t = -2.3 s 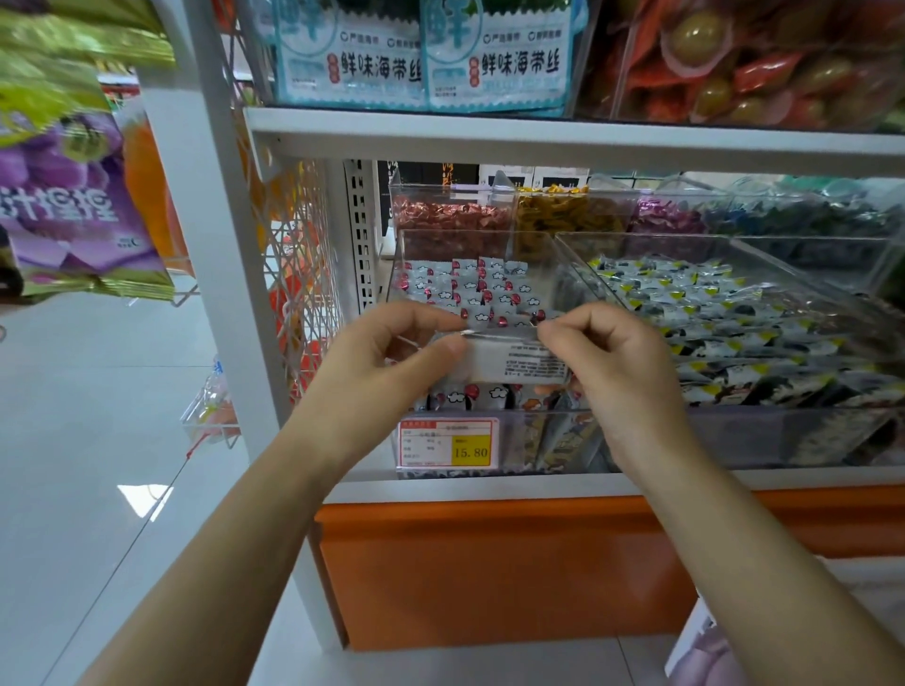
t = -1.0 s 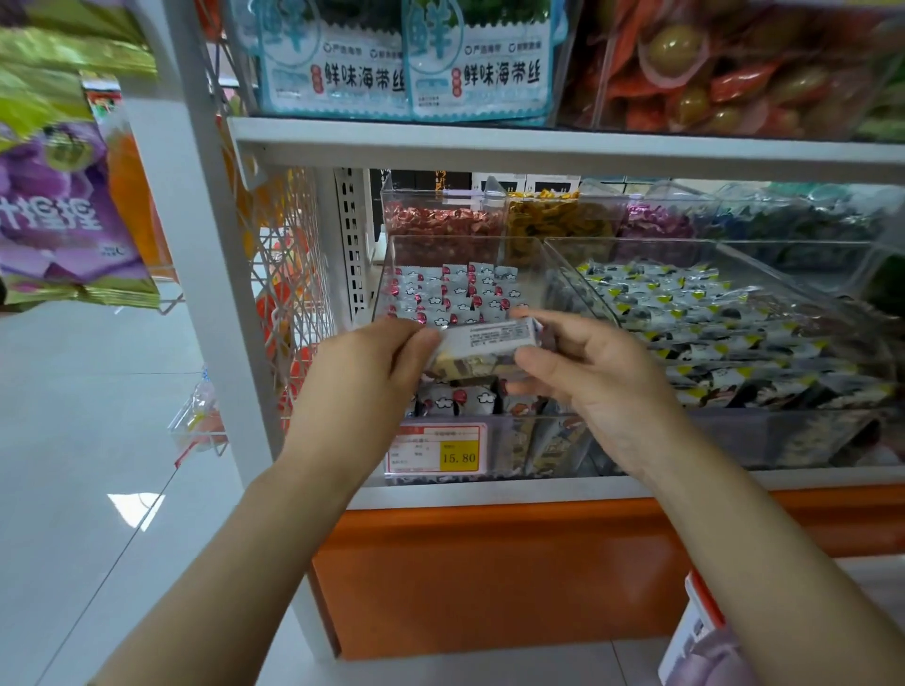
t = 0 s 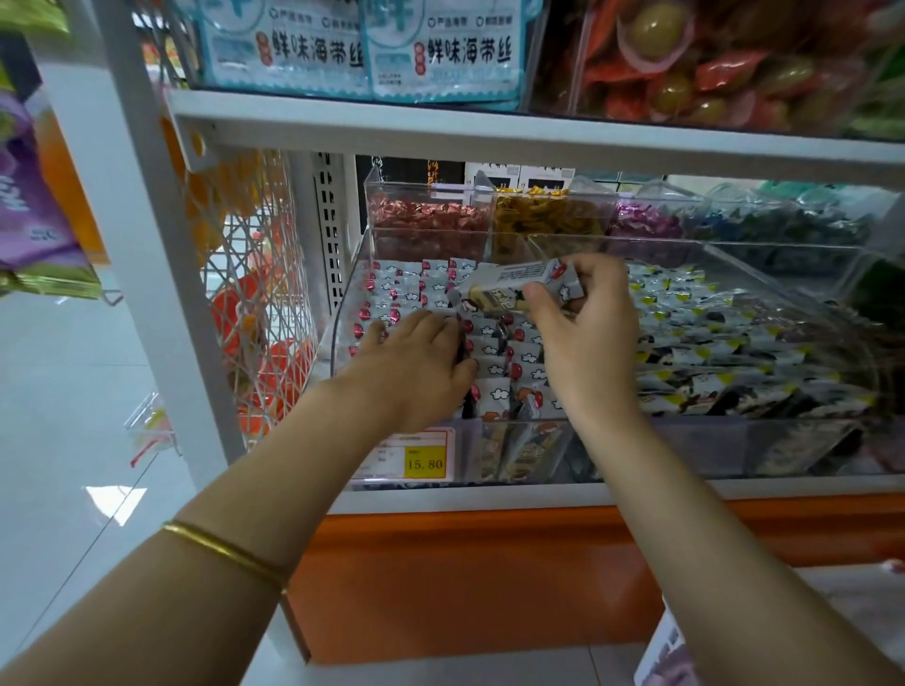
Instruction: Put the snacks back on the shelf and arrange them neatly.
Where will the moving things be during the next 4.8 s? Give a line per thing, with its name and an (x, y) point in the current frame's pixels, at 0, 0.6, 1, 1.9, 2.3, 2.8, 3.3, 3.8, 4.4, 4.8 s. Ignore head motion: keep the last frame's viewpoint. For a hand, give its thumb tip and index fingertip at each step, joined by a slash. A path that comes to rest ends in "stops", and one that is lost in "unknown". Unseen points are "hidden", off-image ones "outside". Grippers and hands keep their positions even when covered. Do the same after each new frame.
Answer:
small white and yellow cartoon snack bar: (519, 284) (478, 298) hidden hidden hidden hidden hidden hidden hidden hidden
small white and yellow cartoon snack bar: hidden hidden hidden (453, 279) (479, 308) (473, 306) (476, 325) (469, 350) (467, 361) (479, 358)
left hand: (473, 354)/(456, 312) (459, 371)/(452, 358) (429, 346)/(421, 315) (393, 303)/(396, 266) (406, 298)/(424, 313) (392, 285)/(395, 338) (392, 310)/(433, 289) (431, 328)/(440, 307) (427, 319)/(413, 348) (449, 351)/(450, 328)
right hand: (526, 276)/(557, 263) (481, 275)/(495, 256) (450, 330)/(429, 331) (483, 243)/(487, 249) (549, 300)/(542, 304) (549, 314)/(526, 314) (528, 326)/(524, 296) (509, 328)/(501, 335) (509, 329)/(499, 343) (528, 323)/(504, 348)

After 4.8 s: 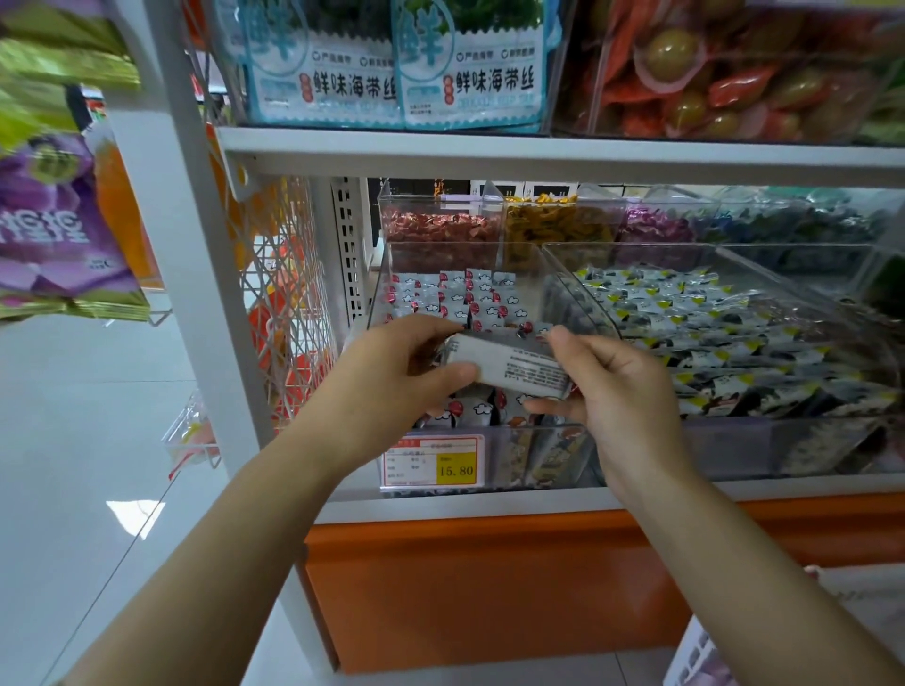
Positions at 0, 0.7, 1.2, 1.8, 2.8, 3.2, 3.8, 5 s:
small white and yellow cartoon snack bar: (506, 366) (565, 321) (486, 302) hidden hidden hidden hidden hidden
small white and yellow cartoon snack bar: hidden hidden hidden hidden (502, 318) (497, 310) (497, 335) (506, 359)
left hand: (478, 361)/(478, 338) (481, 338)/(469, 317) (482, 357)/(473, 362) (462, 346)/(450, 328) (438, 308)/(453, 324) (413, 293)/(436, 333) (439, 306)/(461, 283) (479, 345)/(478, 328)
right hand: (553, 332)/(530, 356) (582, 308)/(611, 282) (469, 293)/(483, 264) (462, 297)/(453, 290) (566, 311)/(556, 310) (563, 329)/(557, 310) (541, 339)/(547, 316) (542, 331)/(534, 349)

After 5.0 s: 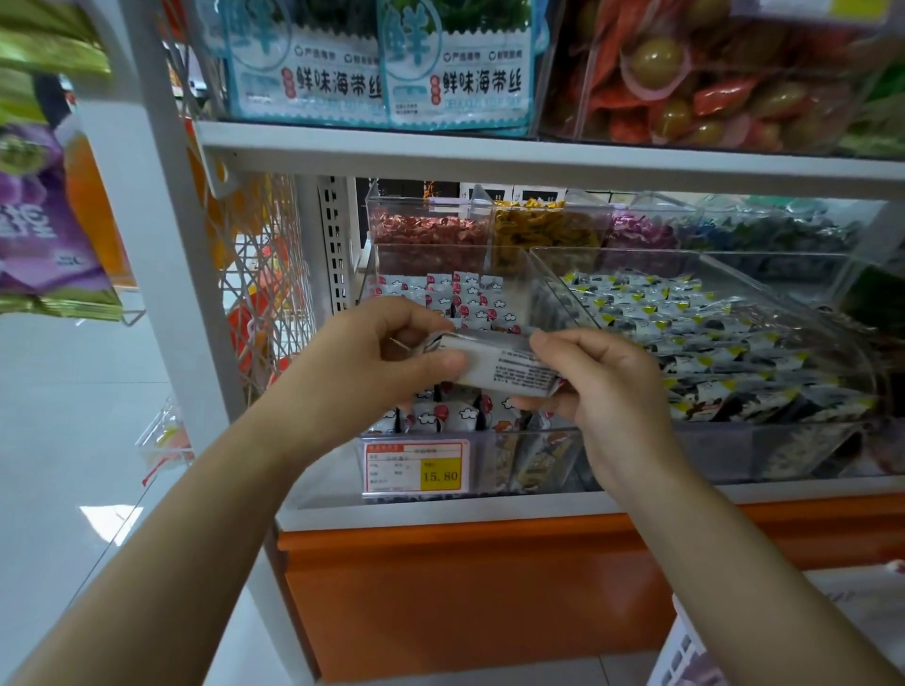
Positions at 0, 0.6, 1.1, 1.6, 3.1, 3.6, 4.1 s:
small white and yellow cartoon snack bar: (492, 364) (481, 343) (530, 281) (457, 294) hidden hidden hidden
small white and yellow cartoon snack bar: hidden hidden hidden hidden (484, 339) (473, 323) (491, 344)
left hand: (464, 349)/(464, 331) (437, 316)/(447, 333) (466, 328)/(452, 325) (472, 349)/(460, 331) (413, 324)/(412, 298) (388, 320)/(404, 343) (429, 359)/(450, 334)
right hand: (528, 335)/(520, 354) (504, 353)/(507, 306) (531, 267)/(557, 255) (439, 292)/(451, 273) (552, 317)/(545, 323) (536, 344)/(530, 319) (553, 318)/(544, 318)

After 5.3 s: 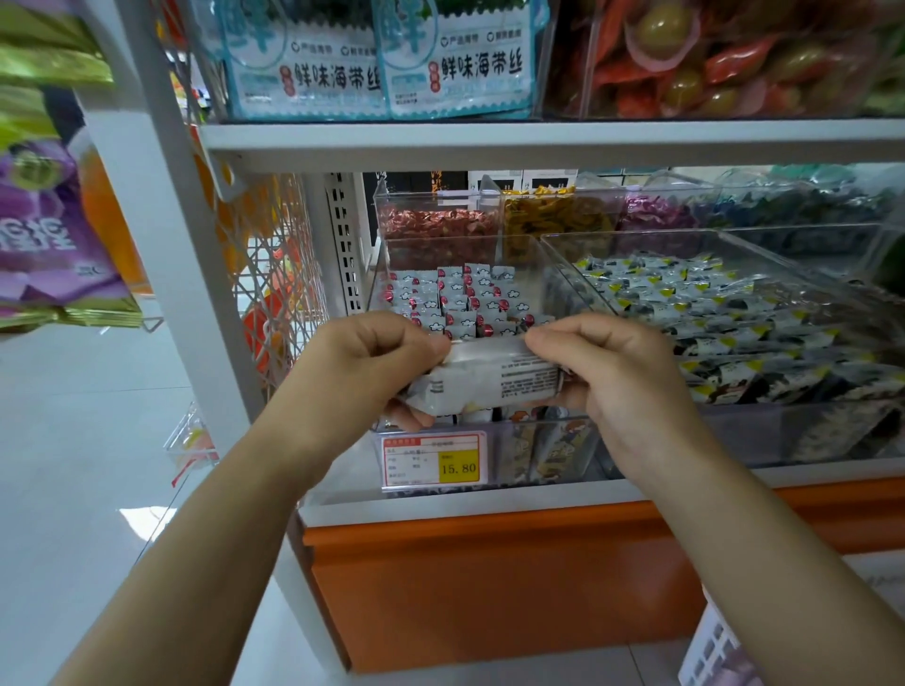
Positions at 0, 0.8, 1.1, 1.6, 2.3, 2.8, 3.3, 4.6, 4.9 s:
small white and yellow cartoon snack bar: (485, 376) (477, 358) (476, 353) (551, 295) (563, 287) (466, 268) hidden hidden hidden
left hand: (447, 340)/(444, 371) (428, 328)/(437, 324) (420, 324)/(429, 334) (429, 294)/(432, 286) (480, 300)/(465, 321) (480, 326)/(465, 330) (480, 353)/(450, 318) (414, 296)/(428, 340) (390, 292)/(389, 334)
right hand: (522, 334)/(518, 349) (528, 351)/(511, 365) (534, 339)/(508, 354) (565, 288)/(564, 283) (571, 277)/(590, 271) (458, 251)/(464, 233) (465, 260)/(449, 261) (567, 316)/(565, 301) (567, 335)/(555, 290)

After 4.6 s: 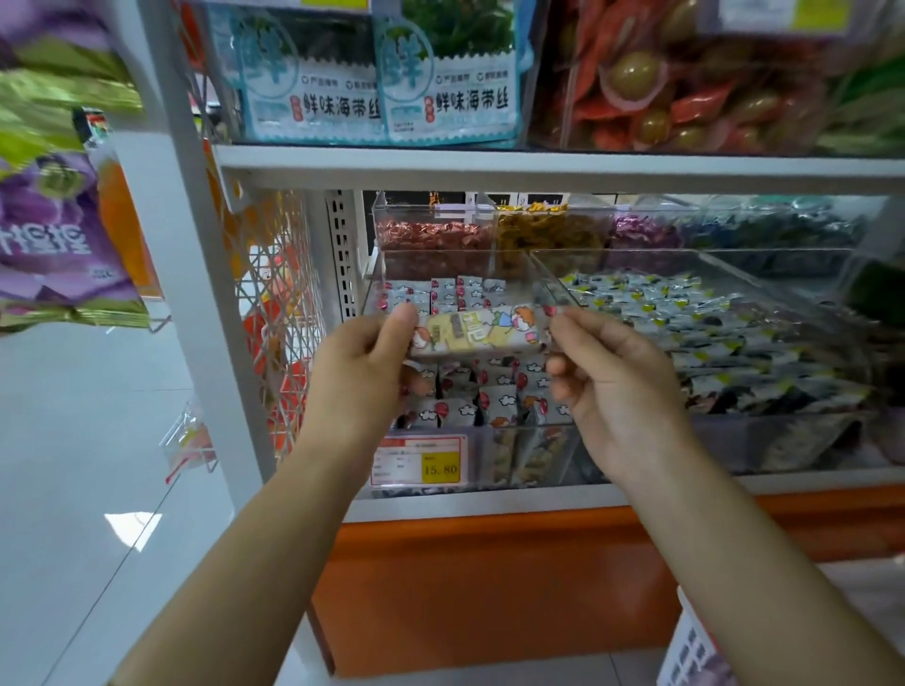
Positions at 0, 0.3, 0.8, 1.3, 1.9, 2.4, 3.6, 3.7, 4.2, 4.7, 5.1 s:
small white and yellow cartoon snack bar: (478, 331) (468, 322) (498, 324) (497, 319) (494, 336) (489, 350) (528, 297) (535, 277) (504, 259) (442, 276) hidden
left hand: (407, 304)/(420, 346) (385, 300)/(383, 339) (434, 349)/(448, 336) (427, 344)/(434, 341) (431, 348)/(433, 334) (428, 339)/(451, 305) (458, 297)/(448, 279) (461, 298)/(452, 278) (473, 306)/(448, 300) (464, 320)/(446, 298) (464, 325)/(442, 294)
right hand: (548, 327)/(547, 313) (548, 344)/(538, 302) (570, 330)/(575, 281) (569, 332)/(577, 300) (553, 323)/(548, 325) (531, 337)/(528, 322) (559, 276)/(560, 274) (555, 257)/(559, 256) (512, 232)/(522, 240) (427, 272)/(441, 271) (447, 270)/(445, 263)

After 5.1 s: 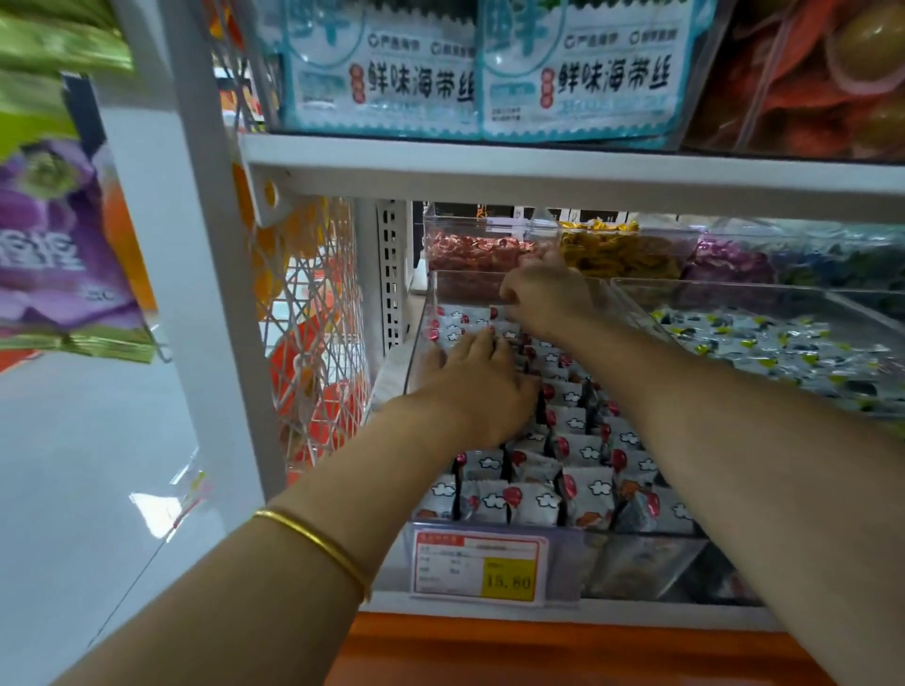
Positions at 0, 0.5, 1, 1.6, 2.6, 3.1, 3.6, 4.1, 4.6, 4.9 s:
small white and yellow cartoon snack bar: hidden (527, 290) (575, 401) (558, 418) (594, 478) (594, 449) (611, 341) (511, 289) hidden hidden
left hand: (533, 371)/(505, 328) (525, 369)/(511, 361) (484, 384)/(501, 399) (456, 395)/(469, 407) (541, 443)/(527, 464) (577, 465)/(553, 379) (550, 363)/(506, 318) (539, 403)/(517, 368) (536, 380)/(514, 359) (537, 466)/(534, 401)
right hand: (508, 297)/(506, 289) (558, 245)/(562, 248) (660, 399)/(659, 402) (668, 416)/(639, 405) (636, 423)/(625, 435) (656, 408)/(633, 424) (636, 326)/(652, 308) (505, 285)/(520, 255) (552, 281)/(530, 281) (608, 428)/(582, 420)

